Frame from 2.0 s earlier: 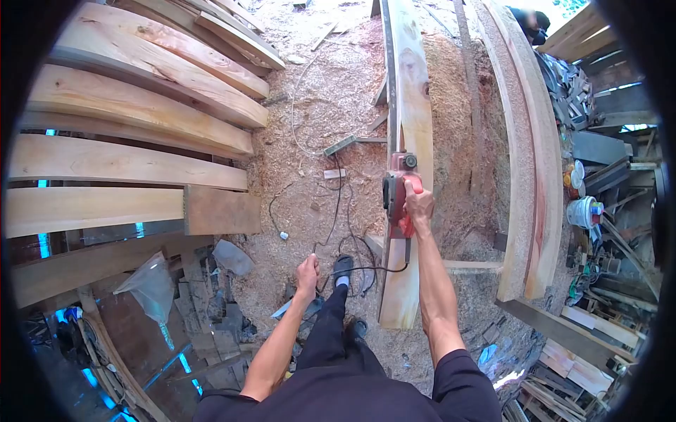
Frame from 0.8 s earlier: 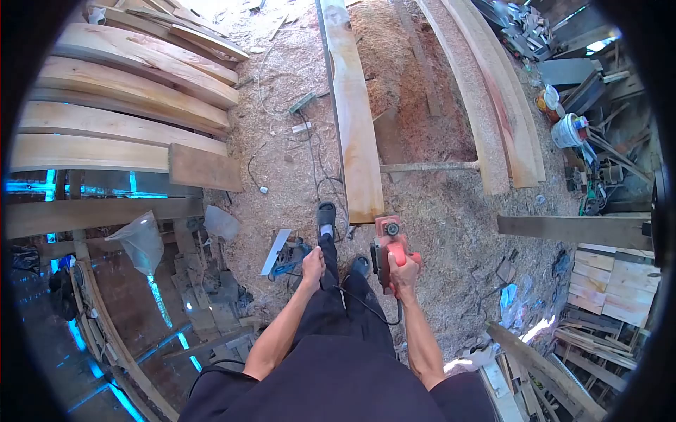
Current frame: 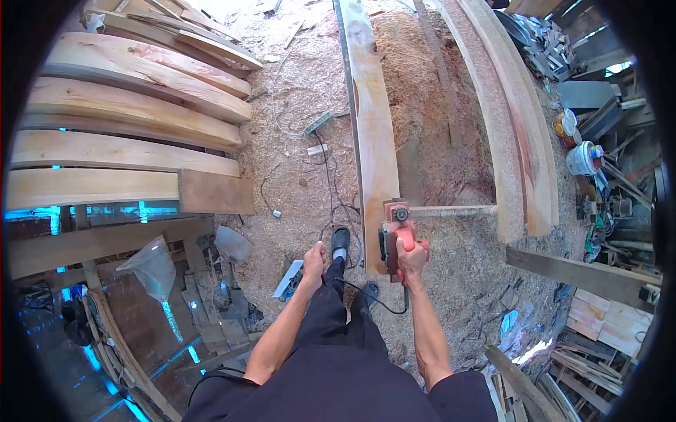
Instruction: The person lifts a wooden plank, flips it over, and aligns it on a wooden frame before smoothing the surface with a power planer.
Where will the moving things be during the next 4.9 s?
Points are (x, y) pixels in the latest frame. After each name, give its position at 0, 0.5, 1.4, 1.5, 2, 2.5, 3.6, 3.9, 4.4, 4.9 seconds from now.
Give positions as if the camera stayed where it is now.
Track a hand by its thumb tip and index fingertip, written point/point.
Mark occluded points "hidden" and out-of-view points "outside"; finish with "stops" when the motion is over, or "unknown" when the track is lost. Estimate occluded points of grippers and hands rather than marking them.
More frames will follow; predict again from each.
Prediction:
red electric planer: (399, 238) (386, 167) (376, 140) (374, 154) (387, 281) (385, 300) (372, 162) (366, 132) (371, 125) (396, 250)
black power cord: (351, 285) (337, 228) (324, 209) (326, 224) (342, 319) (345, 341) (335, 222) (328, 200) (321, 201) (337, 288)
left hand: (319, 242)/(322, 255) (307, 189)/(308, 201) (293, 185)/(293, 196) (293, 190)/(293, 201) (318, 267)/(319, 279) (320, 296)/(322, 307) (304, 191)/(305, 202) (296, 180)/(298, 190) (285, 188)/(287, 198) (304, 230)/(306, 242)
right hand: (401, 238)/(404, 243) (389, 160)/(394, 170) (380, 124)/(385, 141) (379, 140)/(383, 157) (390, 279)/(394, 283) (384, 304)/(389, 307) (374, 160)/(379, 168) (367, 121)/(374, 132) (375, 111)/(379, 128) (401, 246)/(405, 256)

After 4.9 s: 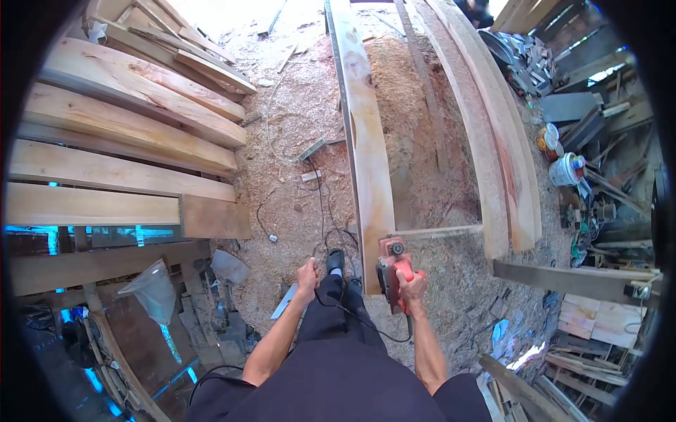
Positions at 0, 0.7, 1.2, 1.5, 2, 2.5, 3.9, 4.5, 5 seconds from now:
red electric planer: (395, 273) (399, 314) (397, 281) (391, 239) (384, 173) (376, 135) (378, 333) (370, 316) (365, 269)
black power cord: (344, 309) (360, 337) (353, 316) (350, 282) (342, 218) (335, 193) (344, 361) (334, 351) (329, 314)
left hand: (313, 258)/(315, 269) (335, 293)/(337, 303) (324, 272)/(326, 284) (322, 241)/(324, 253) (313, 187)/(315, 197) (305, 177)/(307, 186) (317, 315)/(319, 324) (307, 310)/(309, 319) (301, 274)/(303, 284)
right hand: (400, 269)/(403, 277) (401, 317)/(403, 318) (398, 280)/(399, 283) (394, 237)/(397, 241) (386, 166)/(389, 175) (379, 122)/(383, 136) (380, 335)/(383, 337) (370, 319)/(374, 320) (365, 271)/(370, 275)

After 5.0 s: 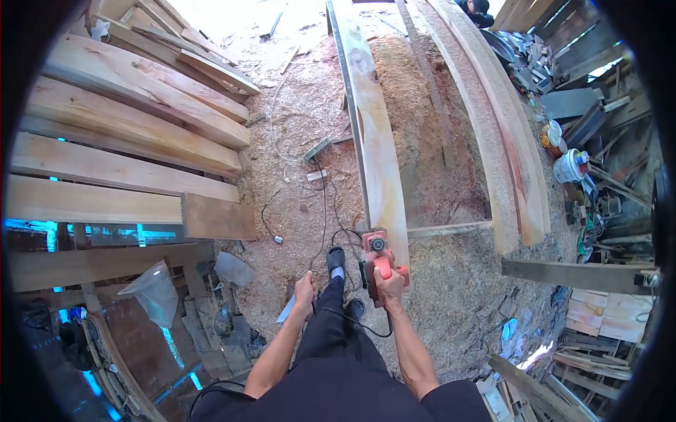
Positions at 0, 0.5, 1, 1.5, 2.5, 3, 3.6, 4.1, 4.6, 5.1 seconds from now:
red electric planer: (378, 265) (375, 203) (369, 158) (364, 111) (350, 54) (343, 29) (338, 9) (336, 1) outside outside
black power cord: (340, 313) (326, 250) (324, 196) (322, 130) (321, 64) (315, 31) (310, 9) outside outside outside
left hand: (310, 271)/(313, 282) (295, 210)/(297, 221) (291, 166)/(293, 175) (298, 106)/(299, 113) (305, 48)/(306, 51) (305, 23)/(305, 25) (301, 6)/(300, 6) outside outside outside
right hand: (378, 267)/(382, 271) (374, 199)/(378, 208) (369, 153)/(374, 163) (363, 107)/(368, 117) (350, 49)/(355, 56) (344, 27)/(347, 33) (338, 6)/(342, 12) outside/(340, 4) outside outside

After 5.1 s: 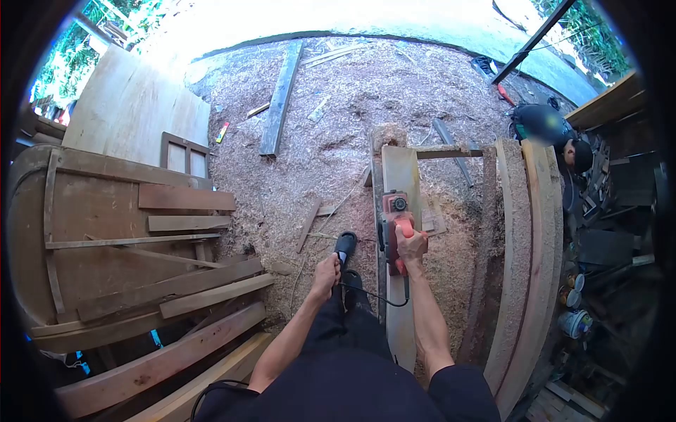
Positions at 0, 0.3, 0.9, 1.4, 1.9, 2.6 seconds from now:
red electric planer: (397, 232) (393, 204) (385, 151) (413, 263) (408, 363) outside
black power cord: (359, 290) (359, 266) (355, 222) (323, 280) (340, 312) (322, 376)
left hand: (335, 254)/(337, 266) (334, 235)/(336, 246) (328, 208)/(327, 218) (327, 236)/(324, 245) (365, 275)/(357, 281) (377, 367)/(365, 366)
right hand: (400, 224)/(402, 231) (395, 195)/(400, 203) (389, 139)/(393, 153) (424, 255)/(422, 266) (422, 369)/(407, 372) outside

